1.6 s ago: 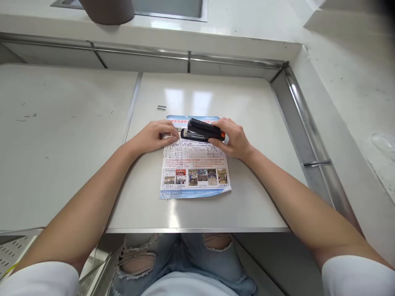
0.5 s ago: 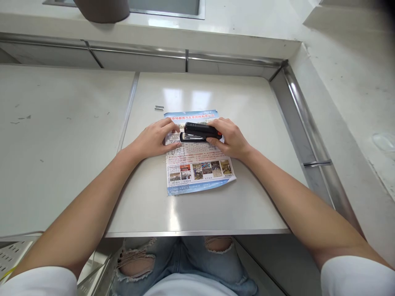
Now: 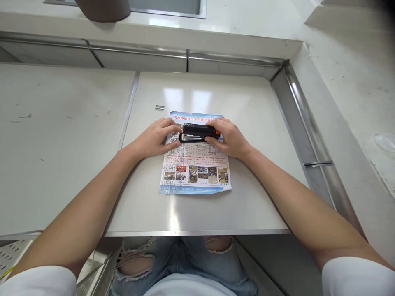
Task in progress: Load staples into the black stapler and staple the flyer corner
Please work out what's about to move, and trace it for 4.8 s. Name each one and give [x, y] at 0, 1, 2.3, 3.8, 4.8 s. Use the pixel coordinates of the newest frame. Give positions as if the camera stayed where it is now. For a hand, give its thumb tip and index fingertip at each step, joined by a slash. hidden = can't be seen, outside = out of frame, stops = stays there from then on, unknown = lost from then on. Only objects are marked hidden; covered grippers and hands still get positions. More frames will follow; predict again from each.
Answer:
black stapler: [199, 132] [199, 133] [203, 127] [210, 129] [204, 136]
silver staple strip: hidden hidden hidden [166, 120] [186, 138]
left hand: [180, 144]/[182, 136] [179, 142]/[181, 136] [180, 134]/[180, 119] [170, 114]/[169, 118] [187, 142]/[188, 139]
right hand: [206, 138]/[204, 130] [221, 128]/[234, 134] [206, 134]/[203, 125] [212, 137]/[212, 130] [194, 158]/[184, 152]

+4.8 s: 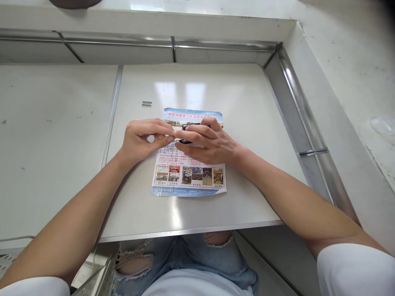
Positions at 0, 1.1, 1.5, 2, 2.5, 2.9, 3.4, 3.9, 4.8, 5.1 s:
silver staple strip: [147, 104] [147, 104] hidden hidden hidden [149, 116] [153, 114] [170, 134] [175, 135] [177, 137]
silver staple strip: [174, 136] [234, 94] [229, 97] stops
left hand: [176, 139]/[176, 137] [155, 115]/[158, 118] [161, 123]/[162, 113] [163, 121]/[162, 106] [160, 120]/[162, 115] [153, 119]/[157, 112] [156, 115]/[160, 112] [170, 131]/[170, 132] [175, 135]/[173, 135] [178, 139]/[176, 139]
right hand: [187, 155]/[175, 150] [224, 106]/[229, 97] [222, 107]/[224, 101] [217, 105]/[218, 102] [214, 104]/[208, 108] [198, 137]/[194, 126] [199, 136]/[196, 127] [199, 136]/[198, 129] stops

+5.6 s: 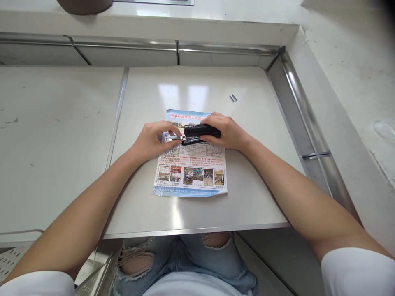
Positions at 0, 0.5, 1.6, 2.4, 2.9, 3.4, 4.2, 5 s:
black stapler: [201, 132] [201, 132] [201, 133] [206, 129] [204, 133] [202, 134] [195, 138] [196, 130]
left hand: [179, 141]/[179, 139] [180, 141]/[179, 140] [180, 141]/[179, 141] [170, 142]/[169, 142] [173, 140]/[172, 138] [174, 140]/[168, 146] [175, 143]/[164, 149] [172, 133]/[170, 137]
right hand: [201, 138]/[202, 131] [201, 138]/[201, 131] [201, 138]/[201, 131] [205, 135]/[206, 125] [202, 140]/[203, 130] [199, 141]/[200, 131] [193, 146]/[193, 136] [194, 137]/[196, 128]

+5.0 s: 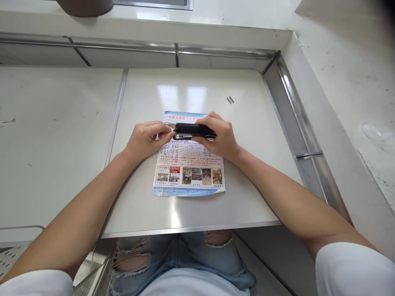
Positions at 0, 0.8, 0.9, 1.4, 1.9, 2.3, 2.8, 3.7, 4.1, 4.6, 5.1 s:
black stapler: [194, 131] [220, 106] [220, 107] [218, 117] [212, 124] [209, 125] [208, 127] [213, 123] [211, 124] [203, 122] [202, 138]
printed paper flyer: [191, 155] [185, 161] [185, 162] [182, 157] [183, 160] [183, 164] [183, 163] [183, 163] [183, 162] [182, 162] [198, 158]
left hand: [170, 133]/[169, 137] [171, 132]/[174, 127] [167, 129]/[172, 126] [160, 122]/[169, 119] [171, 132]/[175, 126] [177, 144]/[182, 134] [178, 144]/[181, 133] [177, 143]/[181, 132] [176, 141]/[182, 132] [173, 132]/[180, 128] [161, 120]/[170, 120]
right hand: [192, 138]/[194, 128] [221, 110]/[224, 105] [220, 111]/[223, 105] [219, 123]/[214, 115] [213, 130]/[205, 123] [204, 124]/[197, 115] [201, 127]/[197, 123] [201, 130]/[192, 124] [206, 129]/[204, 120] [197, 125]/[206, 122] [198, 143]/[201, 142]

